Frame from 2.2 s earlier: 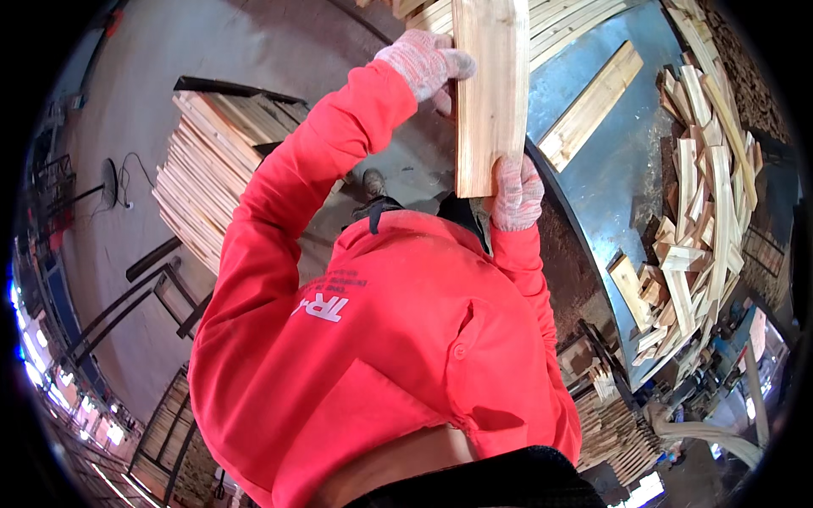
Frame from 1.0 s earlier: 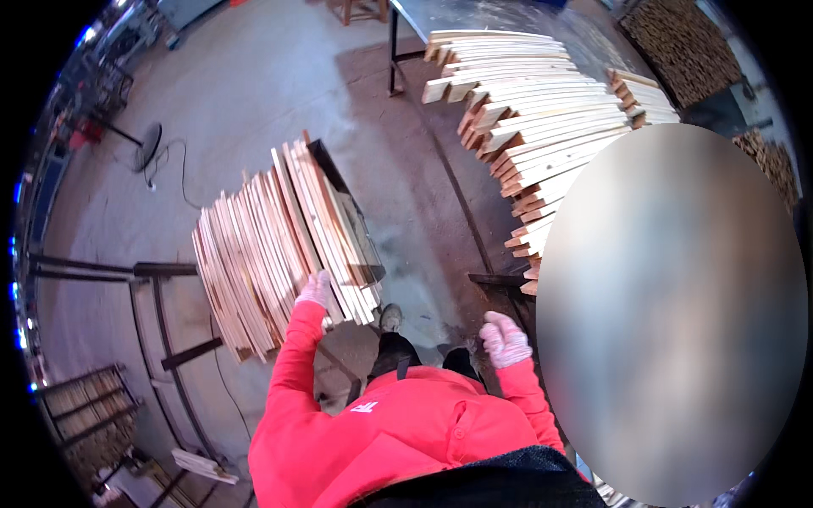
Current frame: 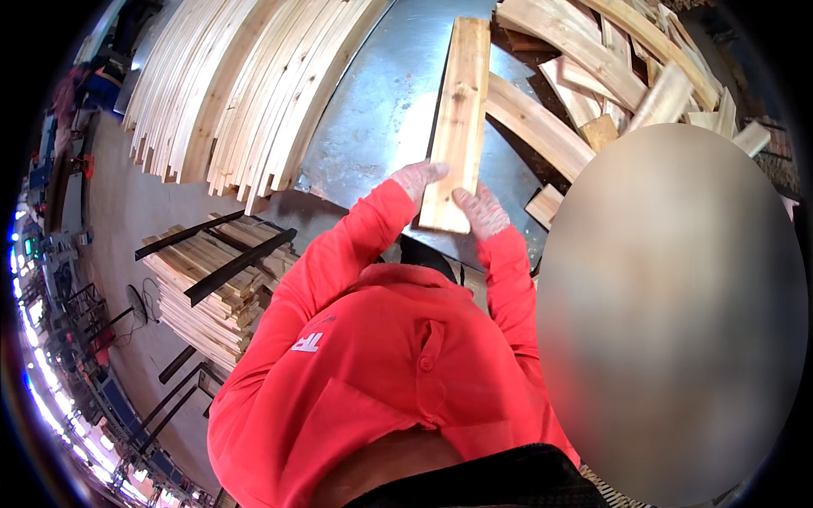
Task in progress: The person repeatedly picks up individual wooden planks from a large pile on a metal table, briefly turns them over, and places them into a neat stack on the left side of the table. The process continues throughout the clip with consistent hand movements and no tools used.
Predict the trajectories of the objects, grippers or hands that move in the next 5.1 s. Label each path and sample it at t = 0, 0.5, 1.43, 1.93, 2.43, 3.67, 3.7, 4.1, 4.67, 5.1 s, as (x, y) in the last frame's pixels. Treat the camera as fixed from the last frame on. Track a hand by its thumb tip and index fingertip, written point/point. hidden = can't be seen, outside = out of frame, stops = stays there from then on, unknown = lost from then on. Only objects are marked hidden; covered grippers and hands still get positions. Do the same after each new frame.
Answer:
knotty wooden plank: (457, 124) (378, 163) (137, 283) (209, 270) hidden hidden hidden hidden hidden hidden
bunch of pale wooden planks: hidden hidden hidden hidden (407, 63) (450, 83) (448, 89) (458, 114) (500, 141) (526, 134)
left hand: (442, 168)/(456, 171) (347, 215)/(371, 224) (177, 338)/(170, 331) (225, 289)/(223, 285) (264, 244)/(264, 229) (465, 129)/(466, 125) (459, 131)/(462, 128) (471, 146)/(469, 143) (507, 153)/(505, 150) (517, 136)/(521, 130)
right hand: (454, 193)/(455, 180) (545, 158)/(574, 118) (151, 320)/(149, 321) (253, 245)/(239, 232) (436, 83)/(441, 68) (629, 106)/(652, 87) (627, 122)/(653, 92) (626, 143)/(660, 115) (634, 134)/(664, 108) (555, 199)/(572, 162)

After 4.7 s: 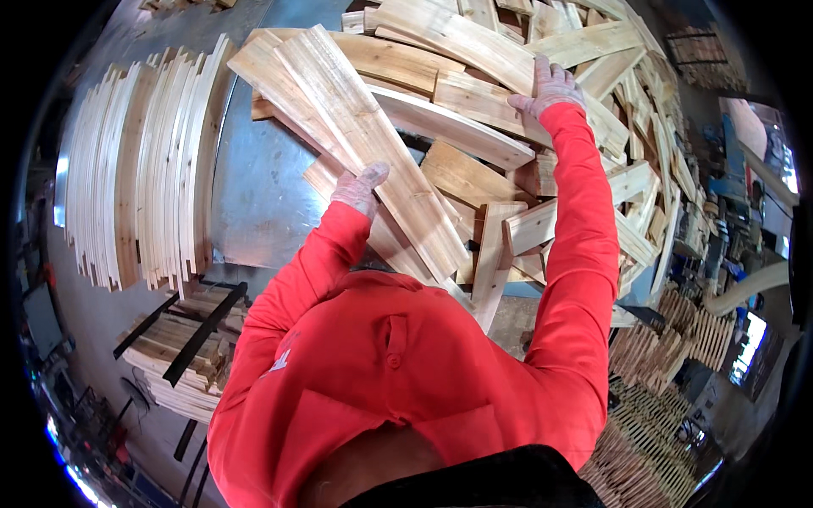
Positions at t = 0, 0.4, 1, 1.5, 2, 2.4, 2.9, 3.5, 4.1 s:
bunch of pale wooden planks: (366, 159) (376, 149) (372, 147) (371, 156) (208, 199) (273, 188) (232, 230) (293, 180) (153, 187)
left hand: (375, 169)/(375, 164) (367, 155)/(379, 142) (342, 169)/(370, 150) (368, 160)/(370, 155) (223, 197)/(197, 190) (307, 261)/(256, 248) (222, 275)/(235, 237) (305, 216)/(308, 209) (133, 196)/(133, 202)
right hand: (506, 92)/(532, 50) (420, 203)/(436, 153) (424, 198)/(452, 137) (512, 94)/(536, 57) (262, 206)/(280, 161) (289, 250)/(285, 226) (344, 98)/(338, 68) (299, 212)/(323, 166) (137, 217)/(163, 182)

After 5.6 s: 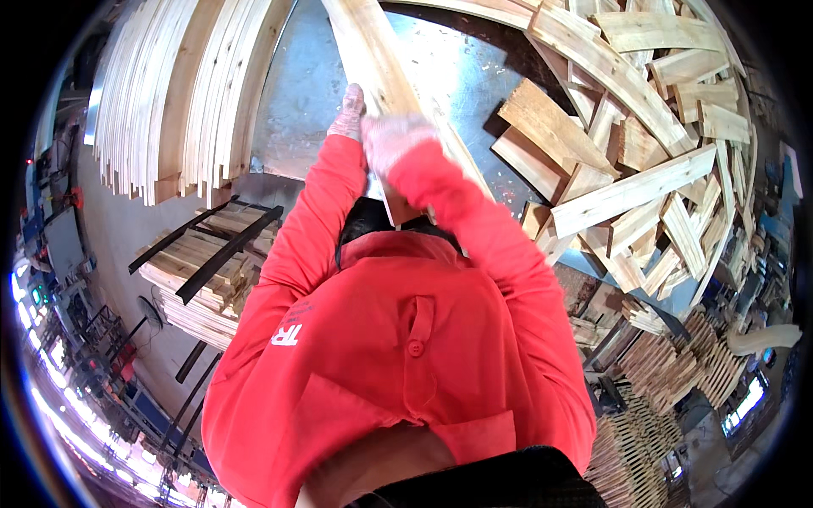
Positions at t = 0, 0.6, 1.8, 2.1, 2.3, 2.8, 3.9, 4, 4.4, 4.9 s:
bunch of pale wooden planks: (381, 89) (356, 96) (349, 39) outside (377, 36) (352, 61) (256, 76) stops
bunch of pale wooden planks: hidden hidden hidden hidden hidden hidden hidden (652, 152) (616, 107) (582, 128)
left hand: (360, 88)/(384, 97) (342, 99)/(335, 102) (353, 35)/(334, 34) (323, 17)/(279, 14) (365, 61)/(326, 52) (343, 116)/(328, 88) (271, 145)/(249, 110) (295, 123)/(271, 83) (562, 129)/(594, 83) (479, 157)/(504, 96)
right hand: (375, 134)/(380, 135) (400, 182)/(435, 127) outside outside (368, 62)/(400, 58) (400, 61)/(382, 72) (572, 74)/(638, 82) (636, 148)/(677, 194) (585, 131)/(621, 116) (657, 226)/(679, 195)

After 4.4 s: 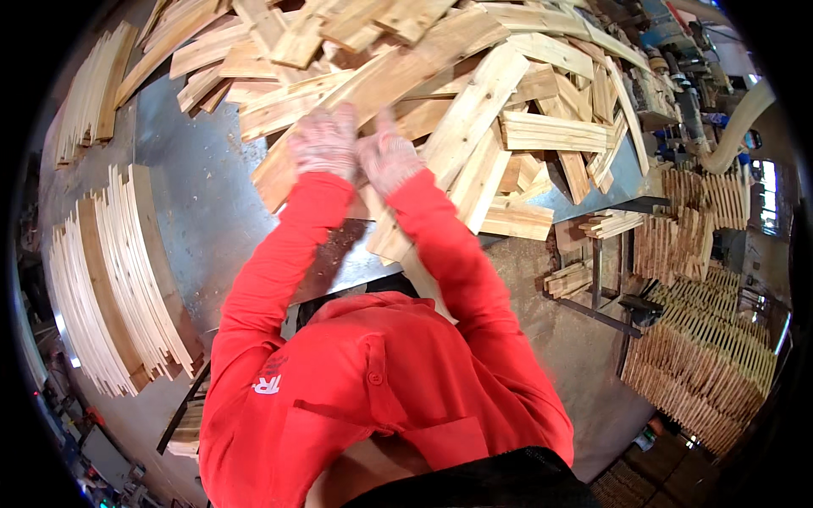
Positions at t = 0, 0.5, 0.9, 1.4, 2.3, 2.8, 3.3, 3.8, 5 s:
bunch of pale wooden planks: (375, 99) (354, 147) (227, 220) (230, 201) (213, 221) (207, 218) (199, 198) (184, 208) (222, 205)
left hand: (350, 157)/(338, 100) (282, 239)/(257, 186) (224, 257)/(261, 221) (224, 227)/(251, 219) (218, 260)/(218, 254) (220, 265)/(210, 260) (230, 279)/(212, 268) (208, 274)/(177, 271) (233, 255)/(216, 254)
right hand: (358, 145)/(388, 100) (543, 154)/(539, 109) (593, 32)/outside (222, 247)/(239, 188) (220, 117)/(187, 136) (166, 167)/(190, 134) (149, 16)/(142, 26) (218, 280)/(213, 265) (215, 237)/(233, 204)

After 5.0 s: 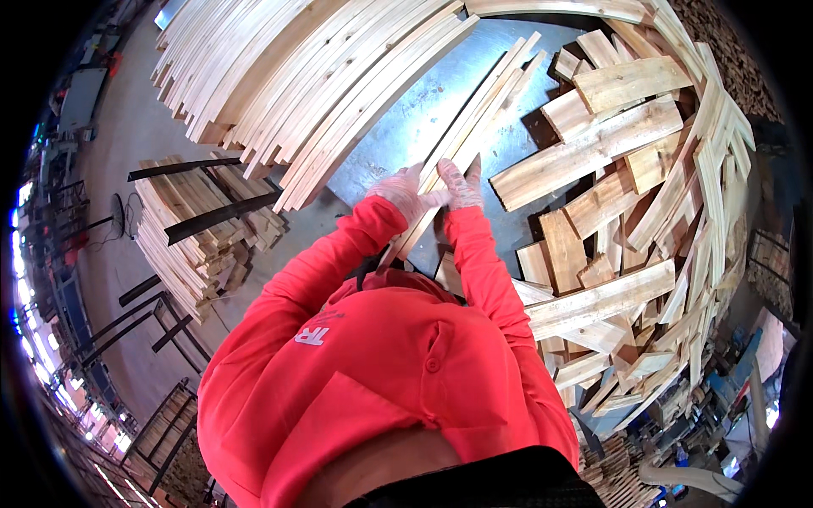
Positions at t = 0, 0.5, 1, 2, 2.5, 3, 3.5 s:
bunch of pale wooden planks: (464, 140) (449, 156) (338, 37) outside outside stops
long knotty wooden plank: (559, 8) (559, 8) (559, 8) (559, 8) outside (435, 102) (449, 120)
left hand: (442, 196)/(418, 163) (419, 186)/(420, 146) (286, 80)/(275, 49) (231, 18)/outside (255, 12)/outside (420, 126)/(426, 122) (452, 151)/(440, 144)
right hand: (442, 160)/(470, 151) (484, 142)/(459, 134) (411, 89)/(420, 93) (303, 39)/(309, 39) (510, 8)/(527, 20) (596, 90)/(626, 109) (555, 94)/(603, 107)

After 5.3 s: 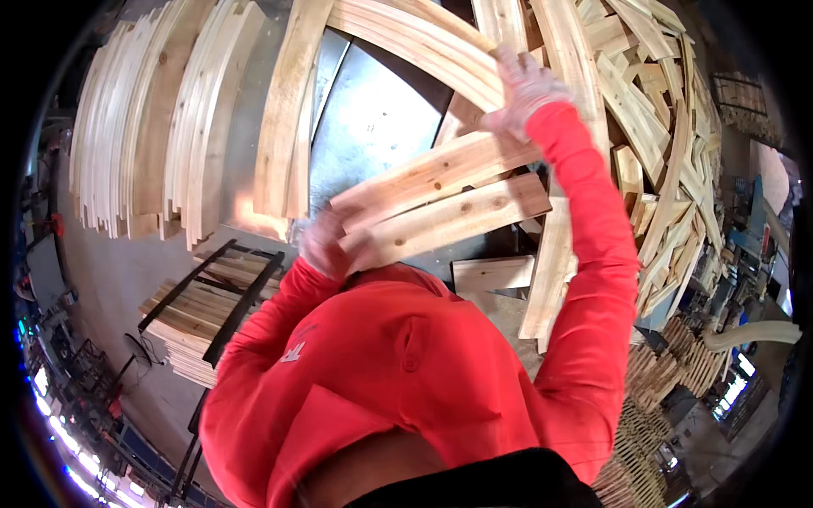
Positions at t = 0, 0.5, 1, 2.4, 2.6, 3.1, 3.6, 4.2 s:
pair of knotty wooden planks: (438, 218) (428, 237) (309, 321) (368, 395) (359, 424) (359, 424) hidden hidden
wide grained wooden planks: hidden hidden hidden hidden (429, 236) (428, 248) (367, 207) (364, 202)
pale striped wooden board: (426, 44) (520, 112) (435, 227) (435, 227) (435, 227) (435, 227) (430, 195) (467, 131)
left hand: (365, 224)/(357, 196) (363, 256)/(375, 244) (288, 244)/(308, 232) (359, 415)/(359, 411) (355, 396)/(356, 387) (438, 251)/(416, 252) (351, 190)/(349, 183) (333, 192)/(345, 180)
right hand: (493, 105)/(515, 45) (530, 112)/(569, 78) (548, 84)/(566, 44) (406, 249)/(402, 199) (458, 223)/(483, 176) (531, 172)/(543, 135) (438, 257)/(462, 206) (460, 212)/(499, 170)

